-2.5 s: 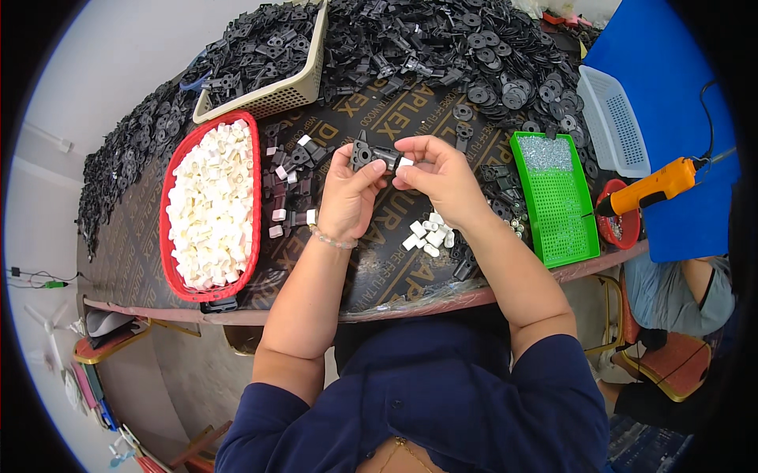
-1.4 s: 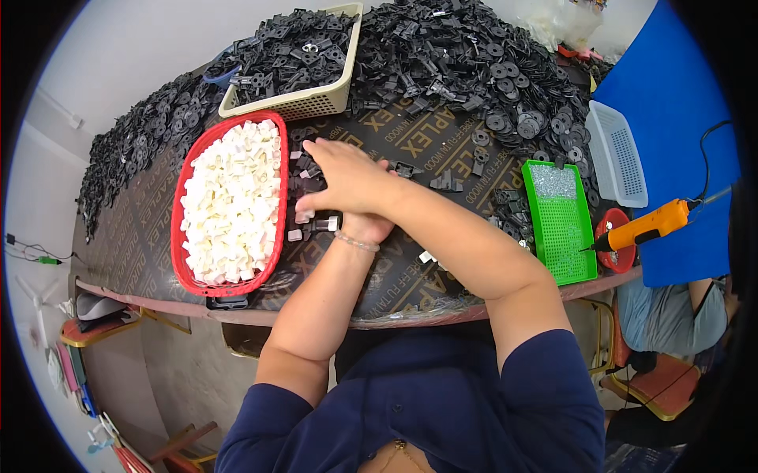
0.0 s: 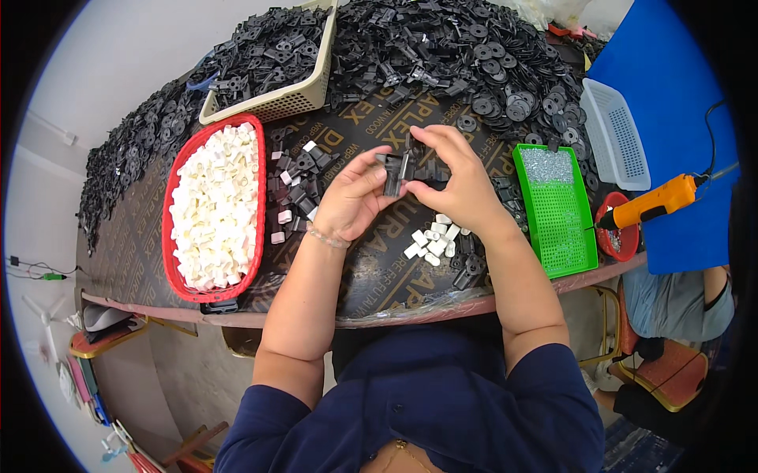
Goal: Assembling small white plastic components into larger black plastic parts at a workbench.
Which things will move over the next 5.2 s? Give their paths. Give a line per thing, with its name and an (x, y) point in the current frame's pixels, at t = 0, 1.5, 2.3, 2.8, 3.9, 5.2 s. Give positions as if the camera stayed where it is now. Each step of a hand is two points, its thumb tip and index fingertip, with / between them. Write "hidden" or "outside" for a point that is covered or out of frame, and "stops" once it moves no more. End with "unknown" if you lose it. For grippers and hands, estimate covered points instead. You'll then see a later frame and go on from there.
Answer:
black plastic bracket half: (392, 174) (365, 152) (373, 165) (376, 170) (280, 190) (280, 190)
black plastic bracket half: (409, 160) (365, 152) (373, 165) (376, 170) (280, 190) (280, 190)
small white plastic cap: (443, 219) (437, 222) (408, 167) (407, 175) (298, 185) (298, 185)
left hand: (383, 170)/(390, 150) (369, 167)/(368, 152) (386, 173)/(360, 147) (391, 174)/(362, 148) (354, 158)/(369, 151) (382, 173)/(381, 154)
right hand: (415, 190)/(412, 136) (447, 228)/(441, 214) (408, 173)/(404, 156) (407, 178)/(402, 162) (429, 100)/(423, 72) (478, 218)/(476, 199)

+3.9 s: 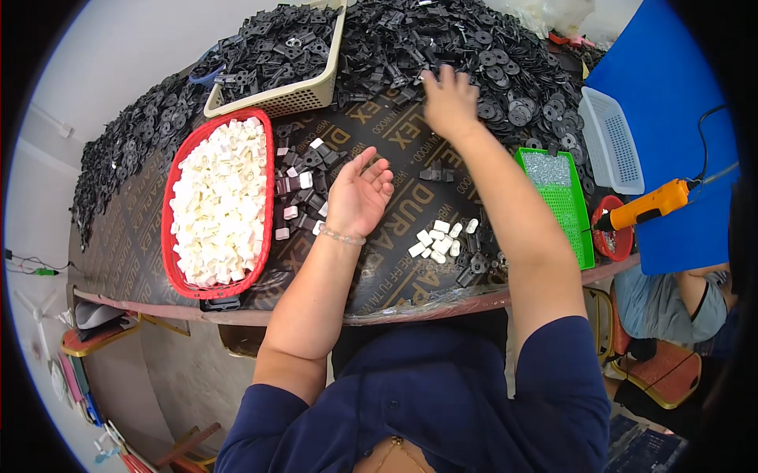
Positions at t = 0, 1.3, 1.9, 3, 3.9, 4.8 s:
black plastic bracket half: hidden (406, 180) (437, 204) (420, 178) (421, 182) (378, 151)
black plastic bracket half: hidden hidden hidden (436, 171) (431, 175) (378, 151)
left hand: (362, 156)/(376, 150) (391, 172)/(389, 154) (433, 222)/(443, 194) (412, 178)/(413, 155) (409, 181)/(417, 167) (383, 166)/(381, 156)
right hand: (435, 103)/(430, 75) (480, 218)/(479, 200) (462, 176)/(458, 165) (440, 176)/(431, 151) (431, 191)/(435, 159) (454, 219)/(457, 211)

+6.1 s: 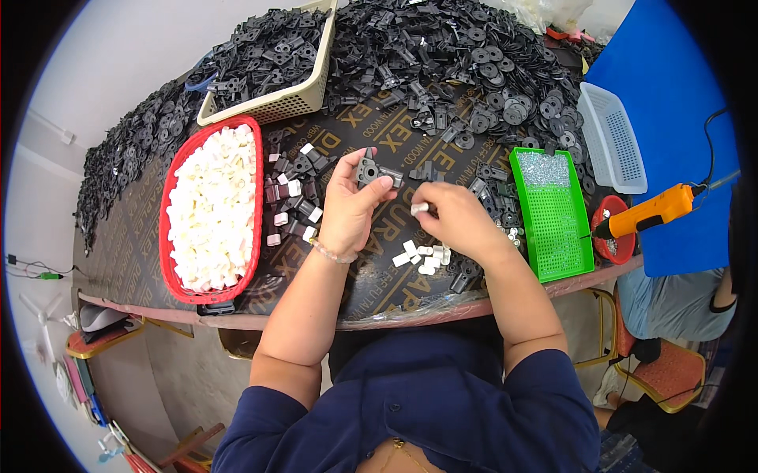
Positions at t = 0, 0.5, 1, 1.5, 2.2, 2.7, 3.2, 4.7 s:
black plastic bracket half: (377, 174) (390, 182) (398, 191) (294, 151) hidden hidden hidden hidden
black plastic bracket half: (377, 174) (390, 182) (398, 191) (294, 151) hidden hidden hidden hidden
small white plastic cap: (419, 208) (421, 187) (421, 210) (291, 168) hidden hidden hidden hidden
black plastic bracket half: hidden hidden hidden hidden (439, 151) (440, 153) (378, 191) (396, 180)
left hand: (386, 178)/(372, 151) (401, 189)/(379, 160) (402, 199)/(383, 150) (351, 162)/(381, 160) (417, 205)/(413, 193) (412, 200)/(408, 184) (364, 166)/(392, 170) (384, 182)/(393, 169)
right hand: (423, 222)/(419, 212) (418, 189)/(415, 176) (412, 222)/(391, 170) (285, 182)/(300, 128) (464, 155)/(459, 140) (461, 169)/(462, 157) (400, 182)/(401, 171) (399, 193)/(405, 156)

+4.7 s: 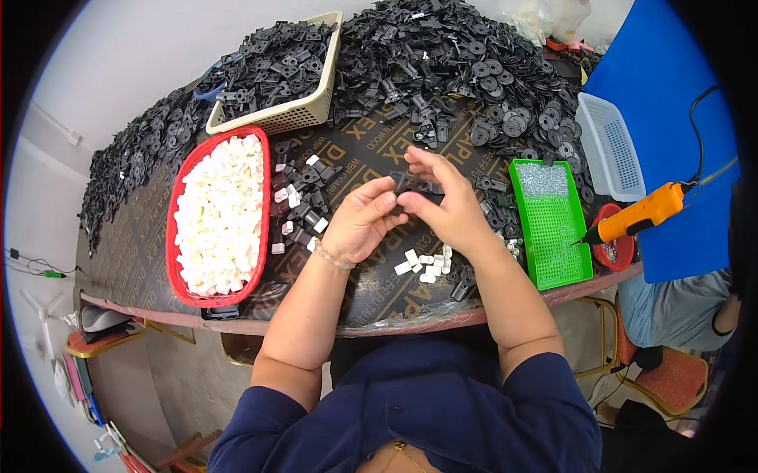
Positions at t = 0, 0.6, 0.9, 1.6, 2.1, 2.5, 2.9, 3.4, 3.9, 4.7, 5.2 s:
black plastic bracket half: (399, 190) (406, 185) (367, 164) (377, 182) (393, 181) (302, 171) hidden hidden hidden hidden hidden
black plastic bracket half: (409, 183) (408, 182) (367, 164) (377, 182) (393, 181) (302, 171) hidden hidden hidden hidden hidden
small white plastic cap: (446, 215) (446, 215) (435, 208) (405, 191) (406, 198) (301, 190) (297, 202) stops
black plastic bracket half: hidden hidden hidden hidden hidden hidden hidden (389, 153) (385, 166) (379, 187) (371, 170)
left hand: (387, 192)/(396, 180) (396, 195)/(398, 186) (369, 179)/(372, 172) (391, 191)/(370, 161) (388, 186)/(379, 160) (347, 170)/(374, 163) (349, 173)/(367, 170) (369, 174)/(375, 165) (376, 186)/(369, 157) (372, 202)/(381, 180) (380, 177)/(369, 158)
right hand: (402, 202)/(407, 168) (419, 193)/(423, 190) (438, 213)/(437, 201) (403, 195)/(404, 184) (396, 204)/(401, 166) (300, 201)/(316, 152) (441, 119)/(438, 105) (410, 148)/(405, 135) (427, 175)/(419, 159) (212, 57)/(223, 52) (419, 136)/(416, 128)

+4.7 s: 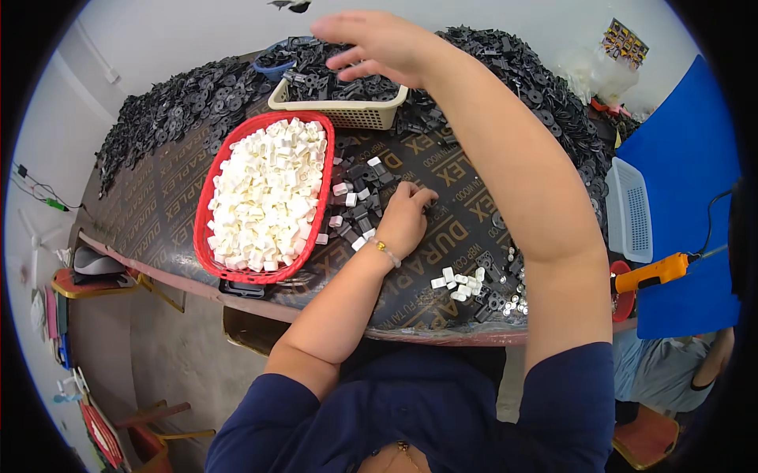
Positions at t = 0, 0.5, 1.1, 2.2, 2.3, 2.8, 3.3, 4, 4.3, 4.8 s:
black plastic bracket half: (429, 203) (427, 185) (428, 193) (449, 215) (449, 217) (456, 215) (460, 222) (428, 195) (436, 201) (437, 206)
black plastic bracket half: hidden hidden hidden (478, 211) (474, 211) (471, 214) (465, 222) (428, 195) (436, 201) (437, 206)
small white plastic cap: (480, 273) (480, 273) (480, 273) (480, 273) (480, 273) (480, 273) (480, 273) (474, 248) (483, 222) (471, 212)
left hand: (419, 215)/(433, 197) (436, 195)/(428, 174) (427, 191)/(429, 177) (449, 212)/(454, 200) (449, 212)/(453, 201) (458, 225)/(465, 208) (459, 235)/(463, 224) (439, 204)/(431, 178) (446, 209)/(435, 182) (454, 216)/(436, 187)
right hand: (322, 31)/(324, 31) (469, 164)/(467, 157) (521, 232)/(520, 221) (474, 225)/(484, 199) (474, 225)/(484, 198) (469, 223)/(478, 196) (478, 225)/(476, 221) (472, 256)/(473, 246) (482, 220)/(476, 208) (468, 214)/(466, 202)

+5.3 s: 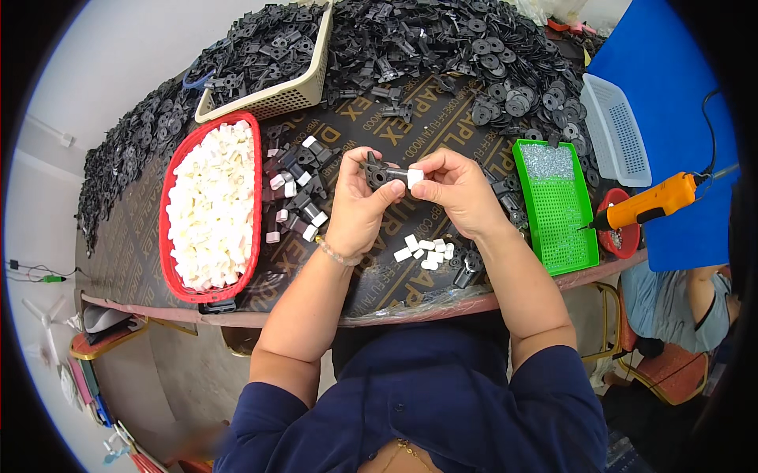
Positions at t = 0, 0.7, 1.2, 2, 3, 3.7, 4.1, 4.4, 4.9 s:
black plastic bracket half: (384, 175) (293, 177) (302, 185) hidden hidden hidden hidden hidden hidden
black plastic bracket half: (384, 175) (293, 177) (302, 185) hidden hidden hidden hidden hidden hidden
small white plastic cap: (416, 179) (289, 200) (297, 200) stops
black plastic bracket half: (397, 112) (397, 112) (376, 163) (378, 167) (382, 163) (397, 169) (407, 173) (408, 176) (364, 148)
black plastic bracket half: hidden hidden (460, 225) (443, 220) (406, 171) (402, 170) (411, 172) (411, 175) (364, 148)
left hand: (401, 185)/(377, 153) (343, 157)/(371, 150) (352, 154)/(378, 152) (377, 163)/(379, 151) (377, 166)/(381, 142) (396, 177)/(407, 160) (405, 187)/(407, 177) (402, 191)/(403, 179) (371, 163)/(357, 142)
right hand: (415, 191)/(409, 163) (290, 204)/(295, 152) (395, 158)/(383, 131) (453, 232)/(437, 208) (409, 193)/(415, 154) (408, 198)/(401, 156) (418, 172)/(415, 162) (417, 175)/(416, 167) (423, 237)/(418, 220)

